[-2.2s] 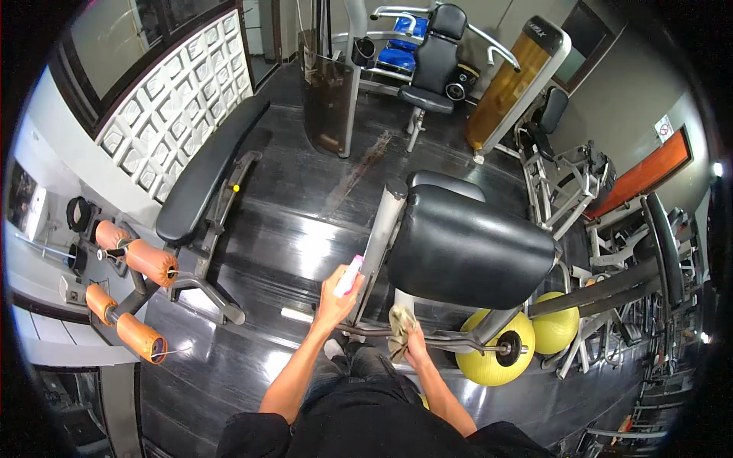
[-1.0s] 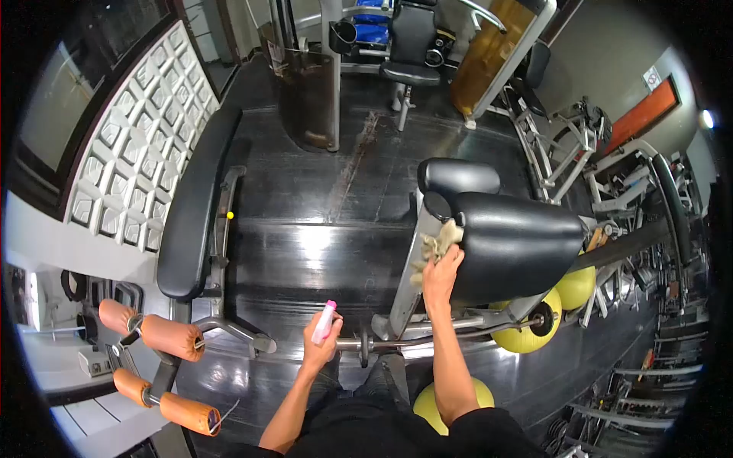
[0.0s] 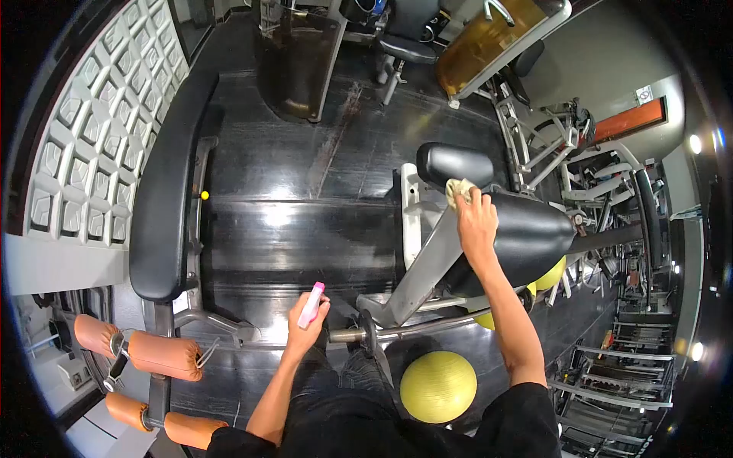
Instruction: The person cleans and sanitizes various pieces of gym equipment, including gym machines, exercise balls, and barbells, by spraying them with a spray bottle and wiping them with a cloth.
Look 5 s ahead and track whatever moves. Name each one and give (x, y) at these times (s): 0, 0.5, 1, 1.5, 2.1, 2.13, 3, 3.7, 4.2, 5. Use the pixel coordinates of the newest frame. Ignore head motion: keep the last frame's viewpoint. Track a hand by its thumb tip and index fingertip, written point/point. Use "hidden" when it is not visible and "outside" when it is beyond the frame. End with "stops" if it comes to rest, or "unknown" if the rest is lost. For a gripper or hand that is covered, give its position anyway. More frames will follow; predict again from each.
pink spray bottle: (310, 306) (326, 312) (320, 324) (348, 332) (358, 339) (357, 339) (342, 349) (357, 341) (374, 338) (406, 357)
beige cleaning cloth: (459, 191) (437, 191) (402, 272) (407, 296) (397, 309) (398, 309) (411, 263) (445, 241) (444, 181) (443, 183)
left hand: (328, 303)/(324, 298) (341, 312)/(338, 306) (335, 322)/(331, 316) (362, 333)/(360, 326) (371, 340)/(369, 332) (371, 340)/(368, 333) (356, 350)/(351, 341) (372, 341)/(369, 335) (389, 337)/(386, 331) (419, 350)/(416, 347)
right hand: (463, 213)/(458, 195) (440, 205)/(440, 196) (403, 280)/(405, 274) (416, 305)/(416, 301) (395, 322)/(397, 320) (397, 320)/(398, 318) (395, 268)/(398, 259) (454, 263)/(453, 237) (450, 182)/(452, 179) (449, 191)/(447, 182)

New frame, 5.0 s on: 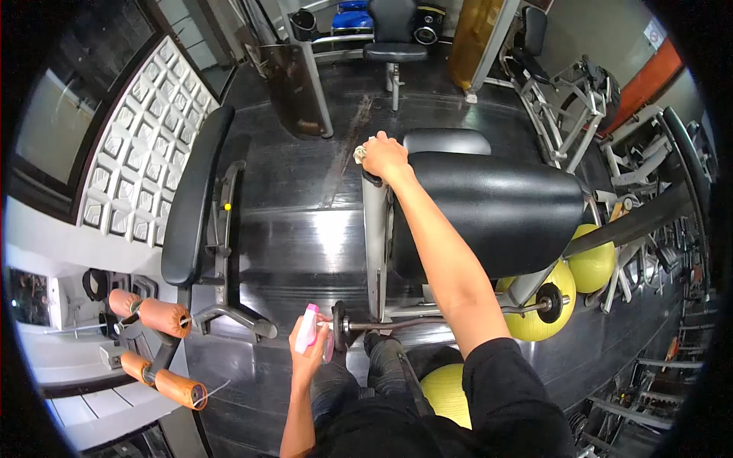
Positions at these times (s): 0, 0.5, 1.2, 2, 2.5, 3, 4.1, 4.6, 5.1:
pink spray bottle: (307, 329) (289, 377) (300, 359) (284, 373) (274, 372) (272, 372) (275, 376) (296, 376) (315, 376)
beige cleaning cloth: (362, 153) (368, 212) (370, 397) (309, 315) (297, 321) (316, 345) (301, 326) (354, 324) (355, 322)
left hand: (325, 326)/(322, 322) (301, 375)/(298, 373) (307, 360)/(305, 359) (293, 372)/(291, 369) (283, 372)/(282, 370) (280, 373)/(280, 370) (283, 376)/(283, 373) (306, 378)/(305, 374) (325, 377)/(325, 374)
right hand: (368, 160)/(370, 152) (373, 234)/(369, 210) (369, 390)/(371, 385) (313, 327)/(306, 312) (307, 335)/(296, 323) (320, 341)/(325, 337) (303, 328)/(301, 320) (355, 340)/(351, 328) (364, 338)/(355, 323)

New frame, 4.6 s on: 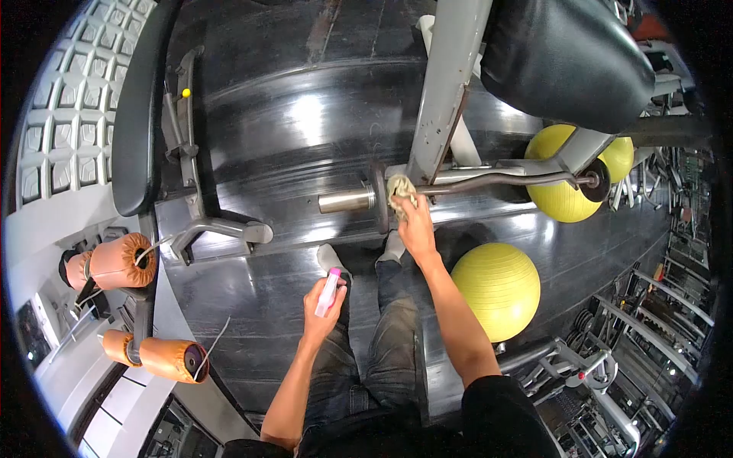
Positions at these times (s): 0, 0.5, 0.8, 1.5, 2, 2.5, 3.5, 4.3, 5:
pink spray bottle: (328, 292) (359, 285) (373, 287) (375, 285) (392, 276) (430, 255) (434, 248) (469, 227) (505, 232)
beige cleaning cloth: (401, 191) (399, 189) (456, 185) (447, 190) (449, 183) (499, 168) (512, 169) (504, 171) (540, 162)
left hand: (343, 290)/(341, 285) (375, 283)/(373, 277) (388, 283)/(386, 277) (391, 284)/(389, 278) (406, 274)/(404, 268) (444, 254)/(443, 248) (449, 248)/(447, 243) (482, 229)/(479, 224) (514, 232)/(514, 228)
right hand: (404, 216)/(397, 199) (414, 211)/(401, 190) (468, 206)/(458, 184) (460, 202)/(453, 189) (446, 203)/(440, 184) (494, 183)/(495, 171) (509, 184)/(507, 173) (509, 190)/(505, 176) (539, 180)/(538, 164)

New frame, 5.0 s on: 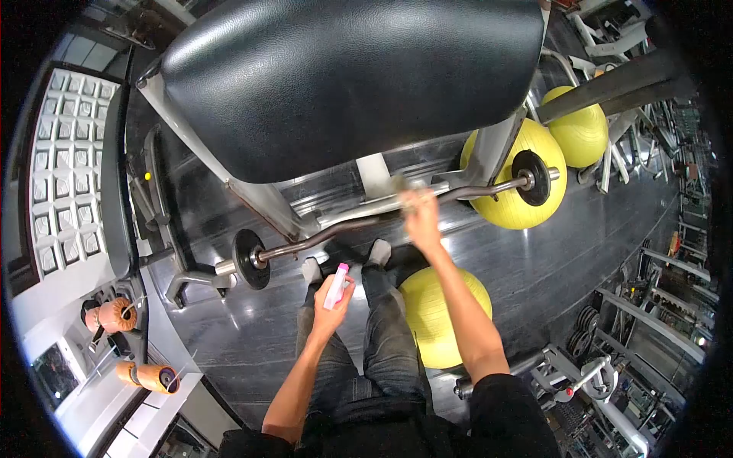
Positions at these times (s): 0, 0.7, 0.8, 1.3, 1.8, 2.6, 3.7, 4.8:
pink spray bottle: (337, 286) (367, 269) (373, 268) (377, 275) (368, 286) (384, 262) (401, 259) (421, 245)
beige cleaning cloth: (408, 190) (396, 238) (400, 242) (403, 249) (387, 255) (444, 187) (479, 183) (501, 199)
left hand: (352, 284)/(351, 280) (380, 267)/(376, 264) (387, 268)/(381, 264) (386, 276)/(379, 274) (376, 287)/(371, 282) (398, 261)/(391, 261) (413, 259)/(407, 258) (434, 247)/(430, 242)
right hand: (412, 210)/(404, 193) (408, 234)/(400, 221) (415, 233)/(397, 230) (421, 239)/(404, 234) (401, 249)/(383, 244) (462, 210)/(445, 198) (488, 207)/(476, 188) (510, 205)/(501, 187)

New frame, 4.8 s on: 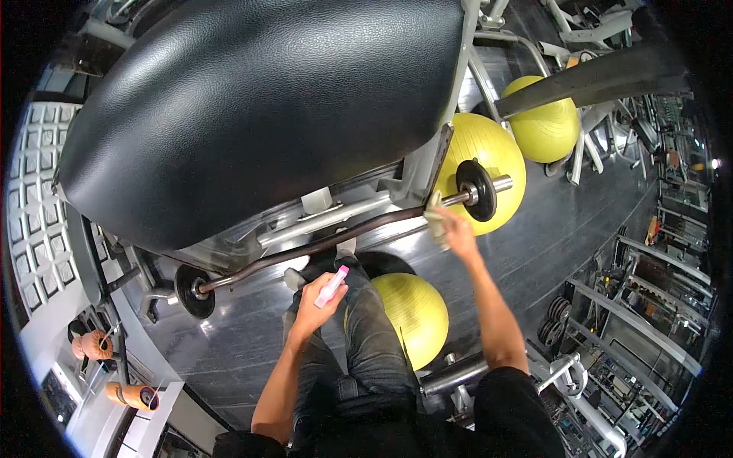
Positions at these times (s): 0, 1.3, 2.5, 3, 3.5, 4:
pink spray bottle: (332, 286) (318, 287) (317, 294) (293, 309) (232, 338) (221, 354)
beige cleaning cloth: (436, 220) (432, 208) (430, 224) (349, 260) (321, 237) (235, 242)
left hand: (346, 288)/(342, 282) (332, 289)/(327, 284) (330, 296)/(326, 290) (307, 307)/(302, 303) (243, 333)/(241, 332) (228, 346)/(227, 347)
right hand: (446, 226)/(436, 207) (416, 217)/(420, 205) (436, 225)/(433, 214) (364, 260)/(358, 251) (320, 246)/(329, 226) (232, 262)/(238, 254)

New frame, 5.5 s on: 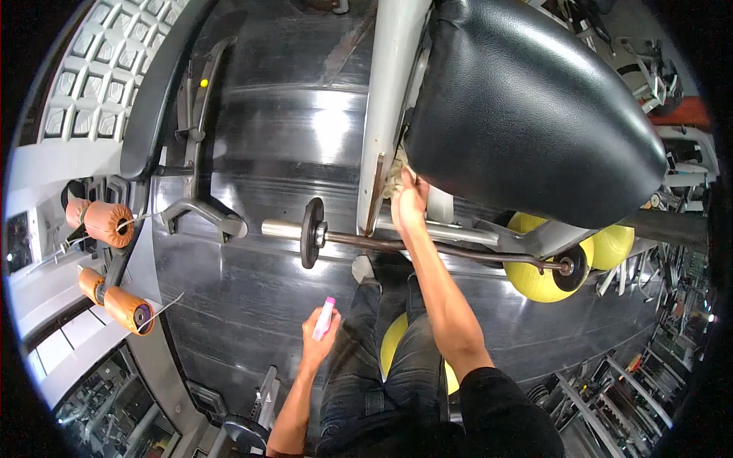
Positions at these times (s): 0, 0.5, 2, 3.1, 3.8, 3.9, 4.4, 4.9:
pink spray bottle: (324, 318) (330, 309) (325, 321) (400, 321) (500, 316) (509, 317) (514, 310) (512, 305)
beige cleaning cloth: (396, 174) (392, 190) (359, 222) (530, 263) (537, 255) (531, 256) (532, 256) (559, 286)
left hand: (336, 316)/(334, 315) (345, 307)/(344, 305) (341, 316)/(339, 315) (416, 317)/(414, 315) (510, 315)/(508, 312) (519, 315)/(518, 312) (525, 311)/(522, 306) (521, 305)/(519, 301)
right hand: (404, 170)/(408, 161) (396, 206)/(403, 175) (380, 220)/(370, 194) (526, 278)/(536, 260) (529, 275)/(533, 254) (524, 274)/(529, 255) (529, 277)/(530, 258) (574, 290)/(568, 279)

